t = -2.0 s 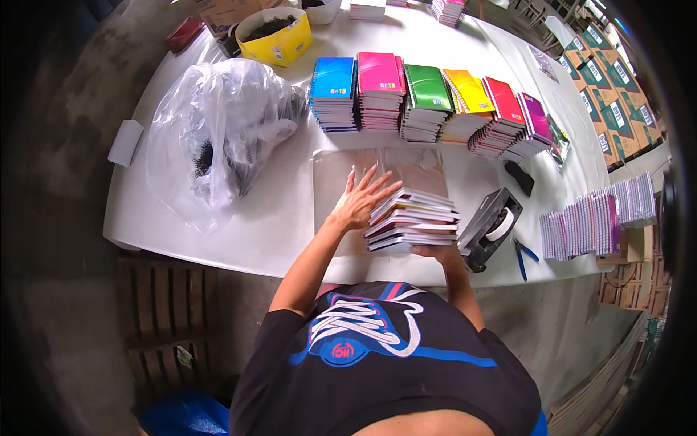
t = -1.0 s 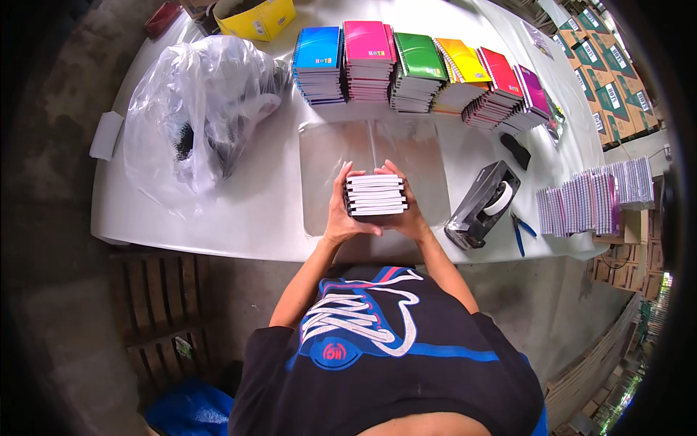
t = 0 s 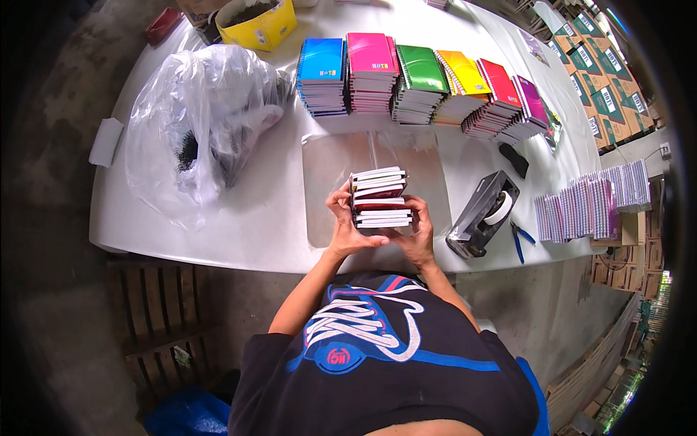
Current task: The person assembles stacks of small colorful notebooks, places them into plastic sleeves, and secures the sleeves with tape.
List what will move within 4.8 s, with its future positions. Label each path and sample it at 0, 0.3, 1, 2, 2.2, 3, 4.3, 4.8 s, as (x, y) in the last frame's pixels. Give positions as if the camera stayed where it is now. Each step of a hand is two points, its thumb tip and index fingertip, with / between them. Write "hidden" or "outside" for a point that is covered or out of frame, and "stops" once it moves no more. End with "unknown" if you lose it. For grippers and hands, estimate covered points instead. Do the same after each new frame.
stack of small spiral notebooks: (380, 198) (380, 200) (379, 197) (387, 195) (387, 195) (383, 197) (379, 188) (374, 181)
left hand: (390, 242)/(347, 191) (389, 240)/(347, 199) (384, 236)/(371, 214) (384, 239)/(354, 165) (397, 234)/(355, 162) (393, 229)/(354, 163) (339, 216)/(326, 165) (363, 210)/(348, 154)
right hand: (383, 231)/(401, 204) (388, 236)/(402, 211) (385, 201)/(385, 174) (380, 226)/(420, 161) (377, 219)/(405, 170) (376, 221)/(406, 165) (371, 191)/(376, 184) (366, 188)/(381, 181)

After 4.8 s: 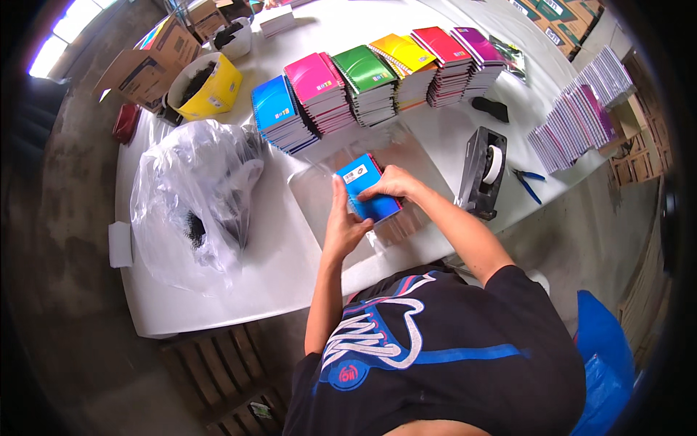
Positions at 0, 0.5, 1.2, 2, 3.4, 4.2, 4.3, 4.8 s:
clear plastic wrapping sheet: (368, 192) (368, 192) (386, 196) (371, 196) (365, 205) (372, 202) stops
left hand: (368, 221)/(334, 176) (389, 211)/(340, 165) (371, 211)/(363, 177) (372, 207)/(371, 170) (393, 211)/(368, 174) (376, 203)/(360, 176) stops
right hand: (363, 199)/(377, 186) (359, 183)/(385, 157) (409, 194)/(421, 171) (393, 216)/(386, 189) (380, 186)/(372, 184) (391, 193)/(371, 154) (443, 184)/(455, 156) (492, 202)/(491, 200)

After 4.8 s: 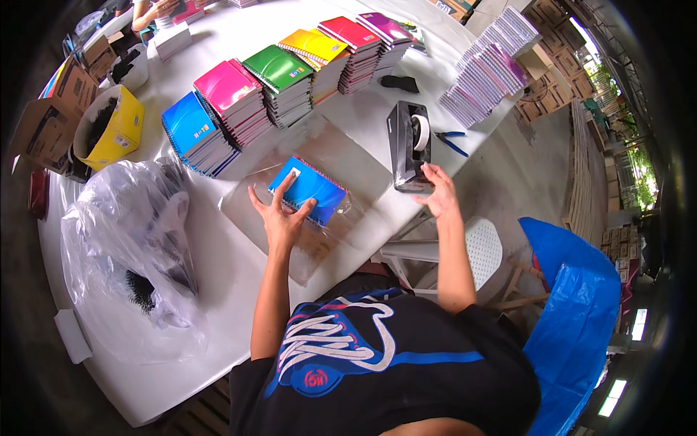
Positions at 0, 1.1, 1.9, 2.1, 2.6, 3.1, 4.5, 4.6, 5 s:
stack of small spiral notebooks: (308, 192) (306, 193) (301, 218) stops
clear plastic wrapping sheet: (315, 197) (314, 200) (300, 213) (298, 214) (307, 220) stops
left hand: (315, 203)/(289, 177) (315, 204)/(280, 178) (339, 222)/(253, 224) (333, 234)/(251, 238) (303, 248)/(305, 220) (300, 246)/(291, 212) (304, 273)/(307, 219) (302, 272)/(306, 219) (301, 279)/(314, 230)
right hand: (425, 167)/(423, 166) (311, 189)/(298, 137) (323, 241)/(293, 187) (321, 236)/(307, 168) (335, 229)/(318, 197) (332, 229)/(307, 221) (425, 164)/(418, 167) (431, 169)/(424, 172) (427, 165)/(426, 164)

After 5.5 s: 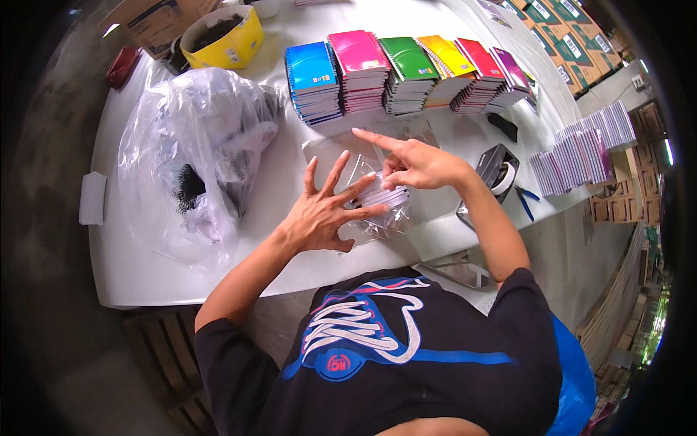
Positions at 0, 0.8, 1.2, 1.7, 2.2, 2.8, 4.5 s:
left hand: (346, 248)/(387, 211) (397, 227)/(387, 202) (391, 213)/(385, 194) (388, 209)/(371, 194) (378, 191)/(366, 181) (371, 183)/(358, 163) (375, 214)/(383, 199)
right hand: (388, 186)/(360, 135) (398, 214)/(385, 196) (396, 217)/(388, 202) (400, 202)/(394, 192) (388, 192)/(384, 179) (379, 181)/(375, 175) (459, 219)/(451, 223)

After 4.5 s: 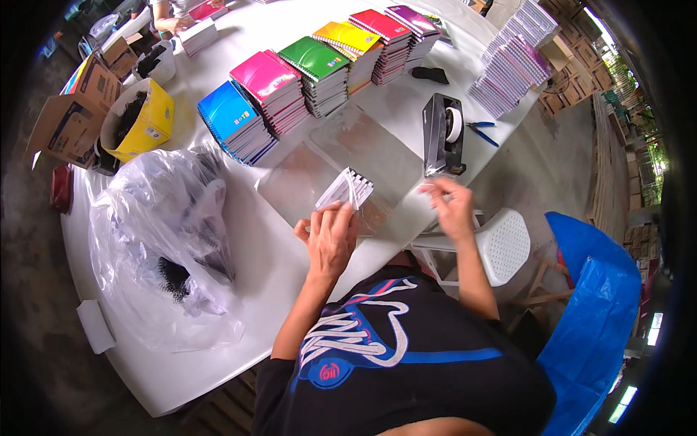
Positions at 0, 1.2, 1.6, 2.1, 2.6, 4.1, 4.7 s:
stack of small spiral notebooks: (344, 196) (343, 209) (335, 213) (333, 210) stops
clear plastic wrapping sheet: (347, 201) (342, 212) stops
left hand: (351, 218)/(350, 201) (338, 244)/(302, 213) (358, 243)/(348, 231) (354, 263)/(317, 235) (336, 251)/(341, 211) (326, 266)/(350, 208) (320, 268)/(351, 207)
right hand: (430, 184)/(425, 190) (357, 224)/(338, 181) (372, 216)/(366, 208) (381, 228)/(359, 194) (379, 225)/(349, 225) (460, 157)/(452, 158) (352, 203)/(322, 145)

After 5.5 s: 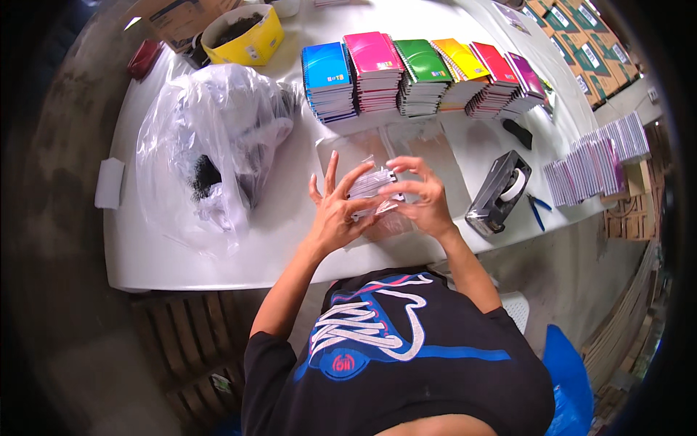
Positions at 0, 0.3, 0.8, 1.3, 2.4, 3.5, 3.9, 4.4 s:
left hand: (375, 218)/(381, 200) (377, 192)/(368, 180) (377, 193)/(319, 152) (376, 190)/(358, 166) (375, 207)/(376, 180) (374, 217)/(382, 209) (372, 219)/(382, 206) (370, 223)/(378, 196)
right hand: (390, 203)/(387, 185) (376, 209)/(388, 144) (389, 174)/(373, 153) (375, 162)/(366, 137) (396, 198)/(382, 187) (492, 243)/(492, 239) (453, 220)/(450, 219) (378, 207)/(375, 232)

